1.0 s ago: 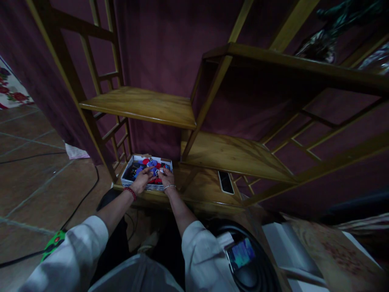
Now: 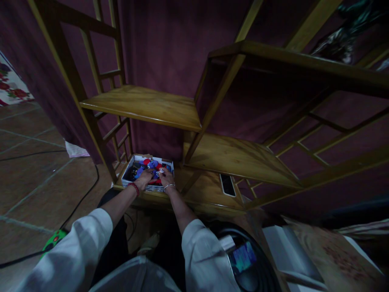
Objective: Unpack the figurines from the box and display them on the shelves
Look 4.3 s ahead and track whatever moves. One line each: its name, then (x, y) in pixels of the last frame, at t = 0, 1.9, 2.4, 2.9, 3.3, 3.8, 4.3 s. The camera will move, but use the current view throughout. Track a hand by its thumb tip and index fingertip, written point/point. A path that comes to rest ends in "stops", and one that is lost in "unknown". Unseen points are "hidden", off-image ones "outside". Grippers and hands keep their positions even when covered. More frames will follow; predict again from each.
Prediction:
left hand: (155, 174)/(157, 171) (140, 166)/(141, 162) (139, 168)/(142, 165) unknown

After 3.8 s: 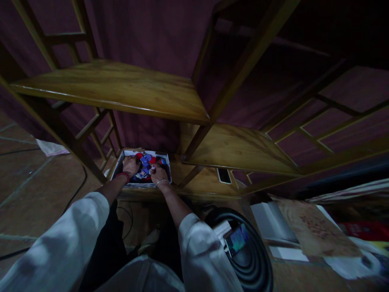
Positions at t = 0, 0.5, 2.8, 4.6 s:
small black figurine base: (138, 161) (140, 162) hidden (147, 171)

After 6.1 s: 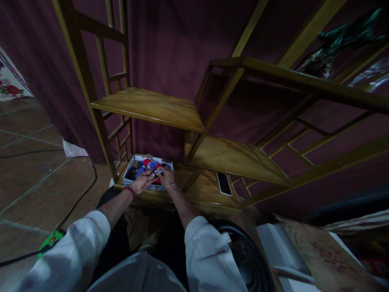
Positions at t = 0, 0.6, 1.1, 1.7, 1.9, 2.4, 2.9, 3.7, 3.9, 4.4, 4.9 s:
right hand: (158, 173)/(155, 171) (157, 173)/(156, 171) (157, 174)/(155, 171) (158, 174)/(156, 165) (159, 174)/(158, 165) (158, 172)/(158, 168) (159, 171)/(157, 167) (157, 174)/(157, 167) (155, 174)/(156, 168) (157, 178)/(157, 170) (161, 182)/(162, 174)

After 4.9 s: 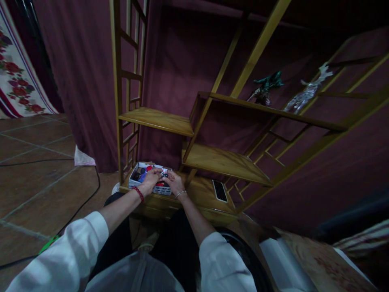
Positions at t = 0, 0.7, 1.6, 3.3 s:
small white-haired figurine: (165, 174) (174, 175) (203, 169) (203, 146)
left hand: (163, 175)/(163, 172) (172, 177)/(174, 173) (198, 173)/(199, 168) unknown
right hand: (162, 178)/(164, 172) (173, 180)/(173, 174) (201, 176)/(201, 168) (201, 151)/(201, 147)

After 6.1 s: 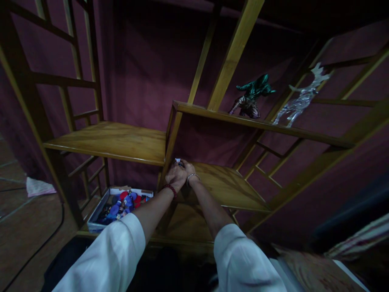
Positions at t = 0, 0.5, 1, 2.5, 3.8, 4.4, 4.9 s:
left hand: (181, 168)/(180, 167) (180, 169)/(180, 168) (180, 174)/(179, 170) (163, 207)/(171, 196) unknown

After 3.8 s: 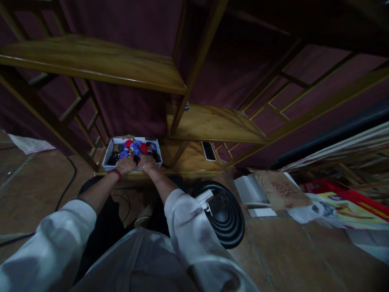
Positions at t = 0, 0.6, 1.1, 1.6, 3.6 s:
right hand: (139, 163)/(139, 160) (141, 162)/(140, 154) (141, 157)/(140, 152) (145, 156)/(143, 153) (147, 157)/(144, 154)

